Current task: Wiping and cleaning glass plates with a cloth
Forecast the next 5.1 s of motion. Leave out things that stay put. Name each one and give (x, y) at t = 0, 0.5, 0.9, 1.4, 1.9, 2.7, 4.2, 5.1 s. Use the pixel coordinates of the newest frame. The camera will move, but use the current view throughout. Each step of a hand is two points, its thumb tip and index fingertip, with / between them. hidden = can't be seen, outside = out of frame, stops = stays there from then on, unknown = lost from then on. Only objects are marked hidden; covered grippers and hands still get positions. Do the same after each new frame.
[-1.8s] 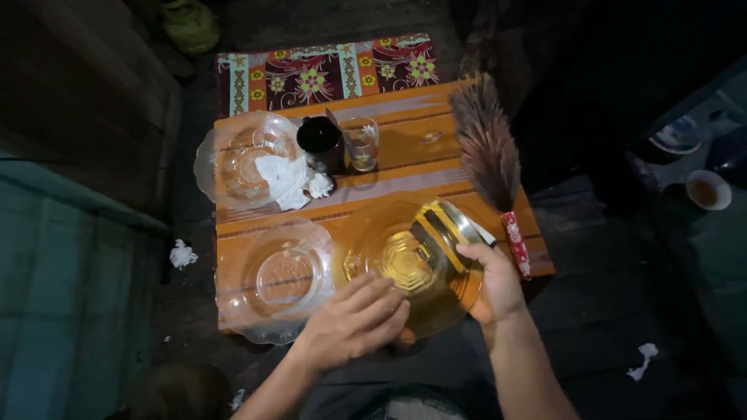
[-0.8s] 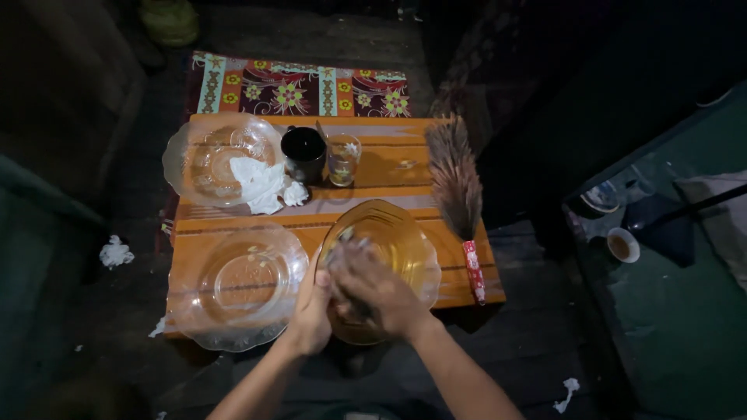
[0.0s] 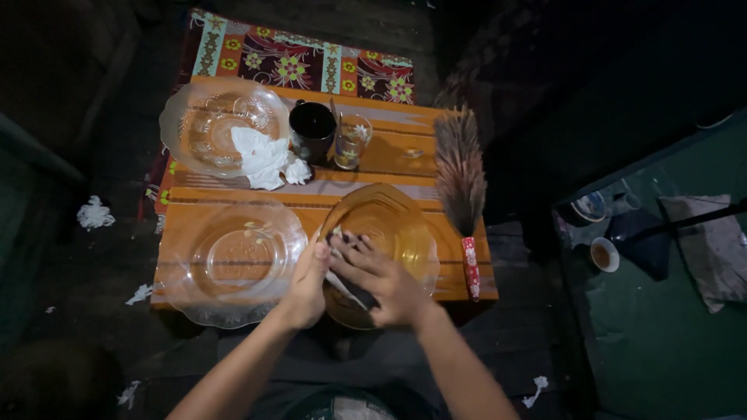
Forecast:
amber glass plate: (373, 251) (354, 235) (367, 238) (373, 256) (349, 235) (373, 256) (392, 270) (380, 246)
black and white striped cloth: (347, 271) (359, 259) (372, 237) (343, 231) (346, 263) (345, 245) (415, 258) (376, 245)
left hand: (328, 250)/(351, 225) (303, 242)/(313, 198) (321, 254)/(322, 209) (315, 255)/(333, 266) (291, 245)/(304, 223) (316, 257)/(340, 266) (381, 356)/(389, 286) (355, 272)/(357, 305)
right hand: (366, 330)/(327, 264) (387, 317)/(363, 252) (357, 259)/(378, 214) (334, 266)/(339, 216) (355, 278)/(341, 246) (346, 271)/(350, 215) (435, 266)/(423, 244) (371, 299)/(382, 253)

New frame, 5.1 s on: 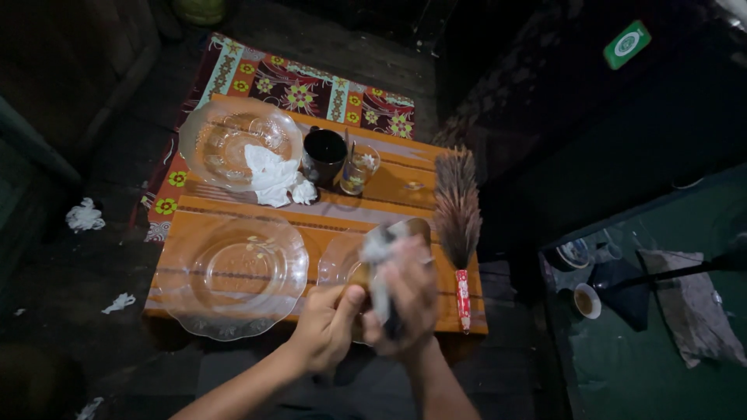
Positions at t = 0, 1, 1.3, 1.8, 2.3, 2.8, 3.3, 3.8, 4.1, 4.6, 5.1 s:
amber glass plate: (383, 266) (382, 266) (393, 269) (396, 291) (370, 284) (363, 271) (355, 267) (340, 318) (322, 324) (364, 286) (301, 262)
black and white striped cloth: (383, 262) (407, 255) (424, 242) (427, 266) (427, 271) (351, 290) (352, 295) (387, 309) (375, 308) (405, 293) (348, 267)
clear scalloped glass plate: (233, 275) (233, 275) (233, 275) (233, 275) (233, 275) (233, 275) (233, 275) (233, 275) (233, 275) (233, 271) (106, 292)
left hand: (357, 289)/(355, 322) (360, 280)/(355, 312) (369, 291)/(353, 322) (352, 329)/(393, 324) (328, 296)/(361, 267) (317, 276)/(325, 243) (308, 265)/(325, 232) (278, 281)/(309, 261) (238, 298)/(275, 282) (202, 302)/(196, 296) (83, 344)/(64, 324)
right hand: (374, 313)/(389, 270) (391, 288)/(416, 244) (429, 250)/(425, 229) (451, 273)/(424, 261) (416, 273)/(436, 261) (368, 353)/(336, 295) (354, 350)/(347, 295) (383, 315)/(385, 291) (380, 310)/(393, 285) (409, 288)/(409, 272) (351, 258)/(354, 249)

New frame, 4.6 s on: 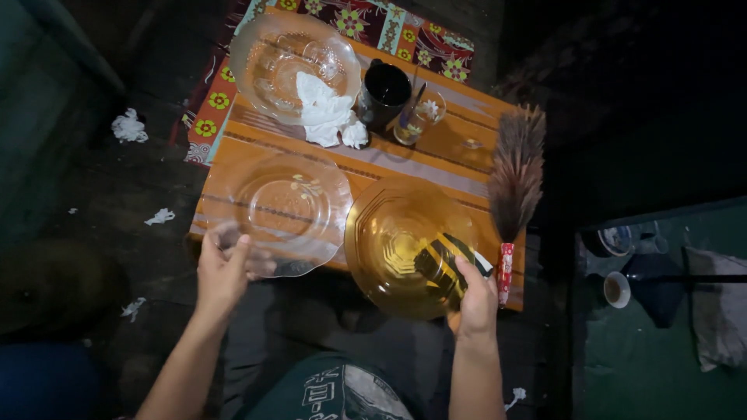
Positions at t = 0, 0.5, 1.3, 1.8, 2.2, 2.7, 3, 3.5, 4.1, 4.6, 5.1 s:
amber glass plate: (412, 249) (348, 213) (296, 194) (291, 193) (291, 193) (291, 193) (291, 193) (291, 193) (291, 193) (281, 198) (280, 203)
black and white striped cloth: (453, 262) (395, 225) (350, 172) (321, 149) (314, 123) (308, 103) (434, 88) (515, 184) (475, 191) (502, 243) (456, 274)
clear scalloped glass plate: (279, 212) (159, 216) (146, 219) (134, 217) (119, 214) (140, 166) (219, 87) (285, 66) (290, 71) stops
clear patterned glass bowl: (295, 68) (295, 68) (295, 68) (295, 68) (294, 69) (276, 27) outside (534, 113) (493, 144) (506, 147) (506, 147)
left hand: (246, 238)/(239, 230) (135, 262)/(118, 240) (120, 266)/(104, 247) (108, 268)/(92, 248) (95, 266)/(78, 246) (119, 212)/(100, 192) (187, 119)/(171, 99) (252, 80)/(245, 70) (236, 116)/(197, 84) (234, 213)/(215, 186) (285, 212)/(256, 180)
right hand: (459, 258)/(460, 241) (400, 216)/(404, 207) (347, 183)/(349, 156) (323, 119)/(323, 127) (316, 118)/(308, 116) (318, 78)/(316, 82) (438, 51)/(436, 59) (536, 164)/(533, 166) (492, 180)/(490, 184) (515, 234)/(513, 230) (488, 280)/(470, 248)

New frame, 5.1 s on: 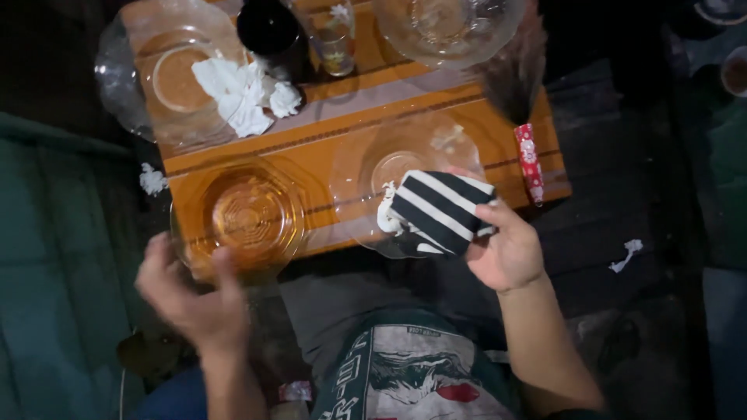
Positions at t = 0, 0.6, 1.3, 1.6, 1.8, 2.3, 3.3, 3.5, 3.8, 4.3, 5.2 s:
amber glass plate: (242, 222) (242, 222) (242, 222) (242, 222) (242, 222) (242, 222) (242, 222) (242, 222) (242, 222) (237, 226) (401, 189)
black and white striped cloth: (441, 211) (395, 246) (393, 235) (387, 220) (391, 211) (392, 235) (506, 228) (502, 218) (517, 204) (447, 247) (524, 233)
clear scalloped glass plate: (405, 184) (405, 184) (405, 184) (405, 184) (405, 184) (405, 184) (405, 184) (405, 184) (405, 184) (409, 187) (514, 143)
clump of white rice: (390, 212) (390, 212) (390, 212) (390, 212) (390, 212) (390, 212) (390, 212) (390, 212) (390, 212) (404, 211) (491, 172)
left hand: (220, 246)/(164, 239) (376, 250)/(377, 234) (377, 227)/(358, 212) (369, 204)/(353, 195) (400, 235)/(398, 208) (394, 251)/(369, 212) (392, 241)/(383, 225) (380, 233)/(374, 221) (336, 236)/(330, 234) (200, 253)/(172, 252) (367, 193)/(356, 175)
right hand: (478, 206)/(451, 171) (437, 238)/(420, 219) (428, 209)/(430, 224) (406, 215)/(398, 190) (421, 208)/(402, 191) (402, 242)/(409, 207) (529, 241)/(523, 194) (503, 222)/(524, 185) (524, 216)/(526, 201) (450, 219)/(445, 219) (545, 207)/(544, 201)

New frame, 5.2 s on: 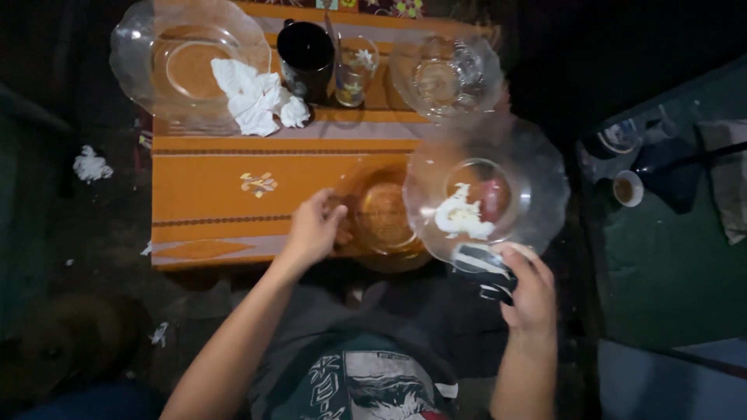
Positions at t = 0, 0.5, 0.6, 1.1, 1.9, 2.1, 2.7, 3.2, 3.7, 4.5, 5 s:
amber glass plate: (385, 213) (401, 219) (401, 219) (401, 219) (401, 219) (401, 219) (401, 219) (401, 219) (401, 219) (401, 219) (395, 216)
black and white striped cloth: (484, 270) (466, 245) (467, 245) (486, 163) (432, 185) (436, 159) (394, 189) (417, 193) (427, 138) (472, 219) (524, 260)
clear scalloped glass plate: (486, 192) (434, 180) (429, 189) (437, 163) (433, 126) (436, 145) (427, 131) (422, 126) (418, 178) (422, 199) (483, 234)
clump of white rice: (462, 213) (428, 217) (427, 225) (449, 190) (425, 228) (425, 228) (425, 228) (425, 228) (425, 228) (425, 228) (414, 223)
left hand: (353, 212)/(343, 195) (381, 132)/(391, 127) (390, 134)/(389, 162) (386, 147)/(403, 127) (371, 149)/(380, 119) (379, 160)/(387, 132) (359, 154)/(369, 124) (356, 153)/(360, 124) (362, 169)/(377, 149) (350, 173)/(365, 162) (353, 207)/(350, 209)
right hand: (503, 249)/(503, 244) (469, 224)/(467, 218) (467, 225)/(464, 220) (488, 178)/(503, 156) (417, 217)/(425, 176) (444, 183)/(437, 153) (412, 214)/(387, 195) (408, 232)/(409, 196) (411, 192)/(404, 152) (476, 218)/(484, 193) (527, 264)/(534, 243)

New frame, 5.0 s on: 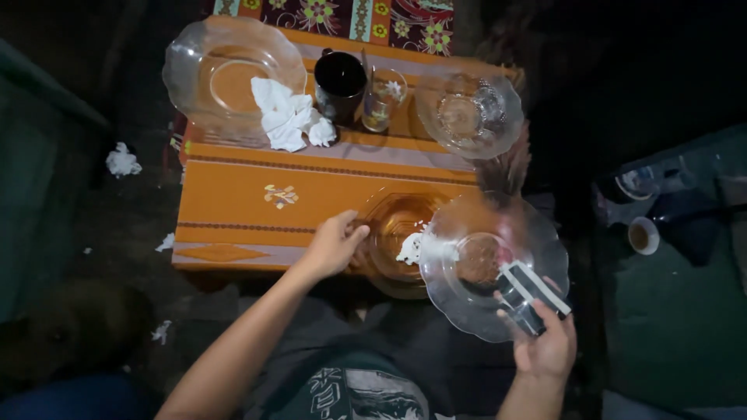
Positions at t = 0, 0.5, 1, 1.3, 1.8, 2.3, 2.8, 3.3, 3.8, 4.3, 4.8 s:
amber glass plate: (406, 239) (285, 226) (271, 216) stops
black and white striped cloth: (531, 296) (510, 287) (476, 277) (462, 281) (398, 249) (451, 204) (394, 237) (422, 221) (420, 196) (434, 183) (384, 253)
clear scalloped glass plate: (493, 266) (472, 259) (428, 254) (405, 269) (426, 255) (437, 255) (423, 250) (401, 210) (428, 245) (414, 240) (419, 222)
clump of white rice: (425, 249) (308, 226) (292, 218) stops
left hand: (367, 227)/(364, 228) (230, 227)/(235, 223) (253, 219)/(236, 201) (362, 252)/(393, 227) (381, 246)/(396, 215) (399, 255)/(405, 215) (372, 242)/(389, 216) (353, 233)/(358, 174) (375, 244)/(394, 205) (368, 236)/(384, 200) (368, 227)/(380, 184)
right hand: (535, 301)/(543, 280) (514, 291)/(519, 269) (481, 279)/(480, 256) (467, 283)/(466, 260) (412, 314)/(381, 247) (426, 220)/(461, 180) (390, 275)/(379, 230) (409, 240)/(417, 206) (389, 241)/(409, 192) (442, 226)/(434, 170) (396, 292)/(380, 240)

